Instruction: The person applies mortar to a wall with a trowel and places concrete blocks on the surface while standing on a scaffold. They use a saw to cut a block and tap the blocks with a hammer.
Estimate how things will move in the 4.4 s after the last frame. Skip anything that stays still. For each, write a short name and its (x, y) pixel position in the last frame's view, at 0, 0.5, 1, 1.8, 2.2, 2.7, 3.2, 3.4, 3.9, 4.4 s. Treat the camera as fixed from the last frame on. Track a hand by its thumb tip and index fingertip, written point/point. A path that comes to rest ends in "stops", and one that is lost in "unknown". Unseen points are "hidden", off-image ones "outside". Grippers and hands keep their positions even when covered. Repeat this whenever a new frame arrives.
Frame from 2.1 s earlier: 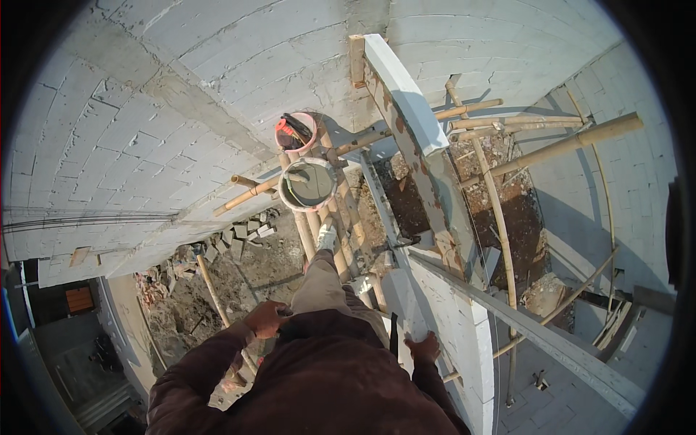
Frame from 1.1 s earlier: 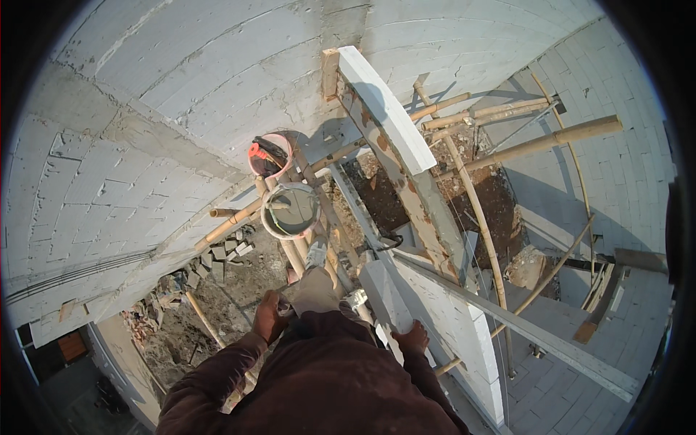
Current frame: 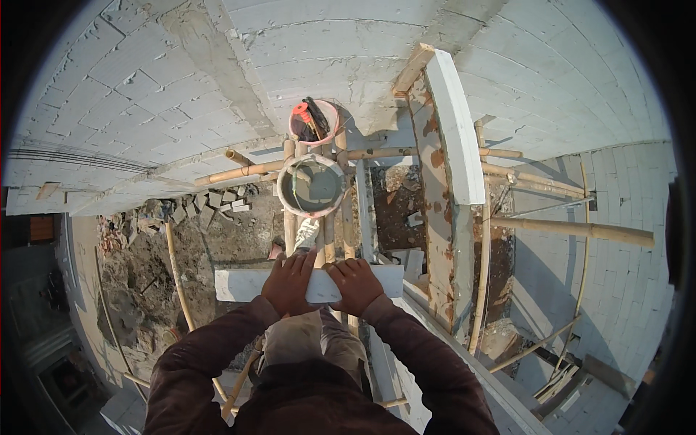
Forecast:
white concrete block: (309, 284) (244, 264) (239, 276) (288, 266) (310, 241) (317, 231) (321, 234) (321, 233) (322, 234) (330, 235)
hatchet with wooden handle: hidden hidden hidden (396, 254) (377, 265) (373, 249) (365, 246) (362, 247) (375, 245) (360, 243)
left hand: (321, 303)/(312, 252) (246, 286)/(225, 263) (241, 298)/(221, 280) (284, 278)/(282, 255) (306, 249)/(311, 231) (316, 243)/(323, 221) (339, 246)/(347, 227) stops
right hand: (333, 301)/(329, 269) (324, 135)/(327, 144) (304, 137)/(302, 141) (383, 282)/(382, 280) (370, 286)/(374, 286) (366, 267)/(370, 267) (359, 264)/(365, 261) (358, 264)/(361, 265) (367, 260)/(368, 262) (358, 259)/(360, 262)

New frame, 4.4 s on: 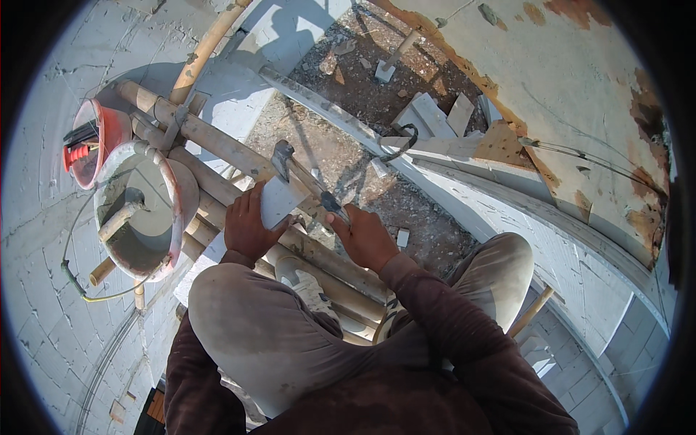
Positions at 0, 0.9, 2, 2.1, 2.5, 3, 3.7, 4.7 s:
white concrete block: (250, 226) hidden (252, 216) (255, 214) (255, 214) (255, 216) (234, 241) (231, 246)
hatchet with wooden handle: (309, 183) (309, 178) (303, 170) (307, 168) (313, 176) (309, 184) (343, 199) hidden
right hand: (331, 217)/(346, 212) (324, 212)/(341, 219) (318, 204)/(336, 217) (319, 205)/(336, 218) (327, 205)/(343, 217) (322, 210)/(340, 223) (362, 233)/(377, 224) (276, 286)/(265, 272)

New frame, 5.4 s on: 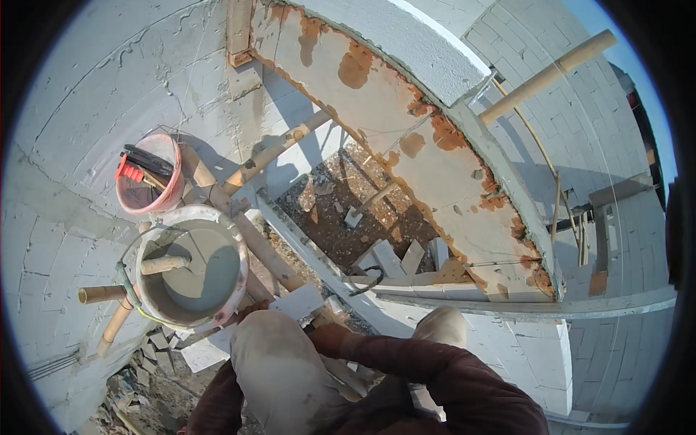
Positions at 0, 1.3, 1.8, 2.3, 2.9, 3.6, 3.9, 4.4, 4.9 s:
white concrete block: (256, 326) (252, 322) (249, 333) (263, 325) (268, 300) (319, 257) (311, 251) (312, 242) (292, 150)
mortar trowel with wooden handle: (174, 263) (174, 263) (176, 253) (245, 238) (372, 248) (407, 278) (436, 260) (434, 273) (365, 290)
left hand: (276, 322)/(266, 301) (273, 314)/(264, 300) (278, 305)/(272, 291) (282, 316)/(276, 298) (267, 313)/(253, 288) (323, 280)/(304, 251) (313, 280)/(290, 248) (318, 267)/(291, 236) (324, 177)/(258, 145)
right hand: (314, 345)/(312, 343) (325, 279)/(332, 268) (172, 261)/(173, 242) (256, 227)/(267, 215) (409, 267)/(389, 269) (391, 322)/(401, 303) (437, 286)/(422, 285) (448, 285)/(434, 292) (394, 297)/(383, 307)

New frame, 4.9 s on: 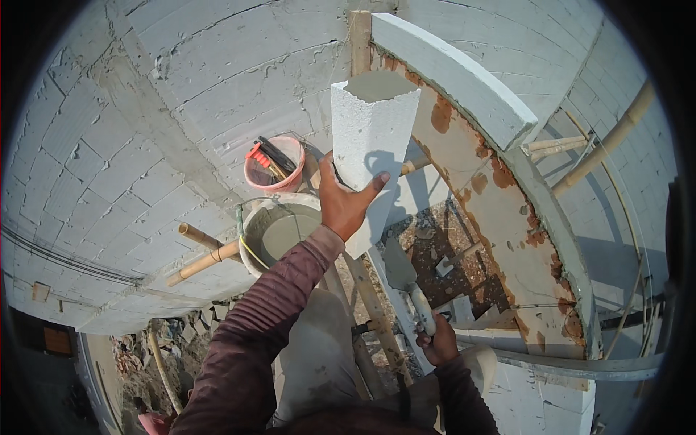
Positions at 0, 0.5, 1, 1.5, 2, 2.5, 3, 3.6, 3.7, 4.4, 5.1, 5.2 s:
white concrete block: (370, 158) (366, 131) (374, 163) (441, 206) (491, 193) (504, 218) (569, 216) (574, 223) (575, 223) (573, 226) (571, 222) (570, 220)
mortar trowel with wooden handle: (409, 285) (324, 276) (310, 252) (310, 252) (310, 252) (310, 252) (310, 252) (310, 252) (310, 252) hidden hidden hidden
left hand: (387, 178)/(350, 152) (389, 154)/(346, 130) (395, 175)/(359, 158) (446, 188)/(441, 184) (486, 214)/(456, 206) (469, 274)/(468, 269) (558, 259)/(557, 255) (572, 252)/(565, 256) (572, 251)/(565, 255) (538, 179)/(537, 169) (524, 124)/(525, 115) (523, 129)/(524, 118)
right hand: (437, 311)/(425, 317) (327, 272)/(321, 278) (343, 303)/(356, 289) (446, 271)/(475, 236) (506, 260)/(533, 216) (530, 249)/(533, 222) (601, 266)/(607, 224) (598, 263)/(606, 232) (597, 263)/(606, 230) (593, 260)/(601, 230) stops

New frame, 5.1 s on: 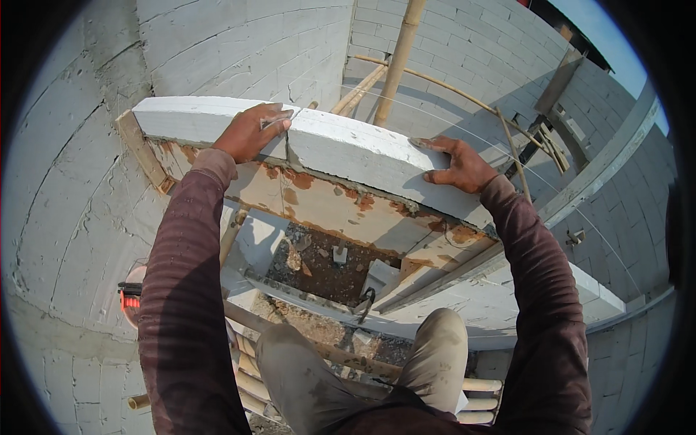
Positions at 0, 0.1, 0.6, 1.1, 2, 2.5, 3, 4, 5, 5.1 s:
white concrete block: (386, 163) (384, 163) (382, 161) (387, 160) (389, 164) (399, 168) (396, 164) (411, 167) stops
left hand: (286, 124)/(286, 113) (289, 128)/(287, 115) (293, 120)/(289, 116) (297, 120)/(289, 116) (295, 118)/(288, 113) (286, 118)/(280, 114) (287, 119)/(284, 113) (290, 114)/(282, 110) (307, 127)/(297, 115) (305, 119)/(297, 108)
right hand: (428, 177)/(423, 147) (426, 176)/(421, 147) (428, 177)/(421, 147) (416, 182)/(421, 145) (434, 194)/(447, 149) (454, 205)/(460, 158) (454, 203)/(460, 161) (394, 313)/(397, 293) (306, 374)/(300, 367) (306, 376)/(301, 371)

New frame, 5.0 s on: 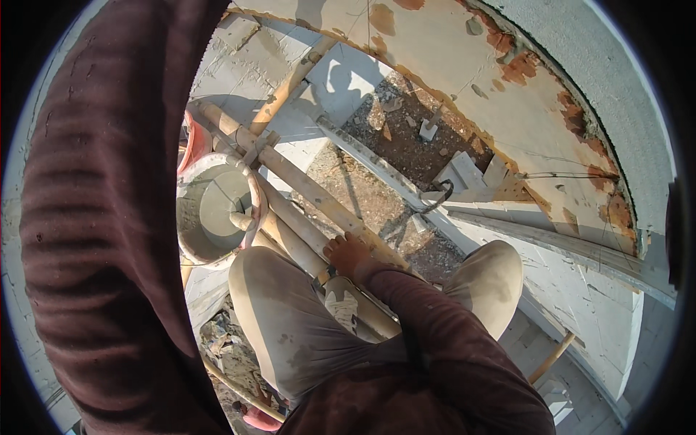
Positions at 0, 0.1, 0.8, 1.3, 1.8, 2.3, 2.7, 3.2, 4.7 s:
hatchet with wooden handle: hidden hidden (373, 252) (663, 177) hidden hidden hidden hidden hidden
right hand: (334, 262)/(330, 251) (333, 264)/(330, 255) (408, 280)/(426, 279) (642, 321)/(664, 302) unknown

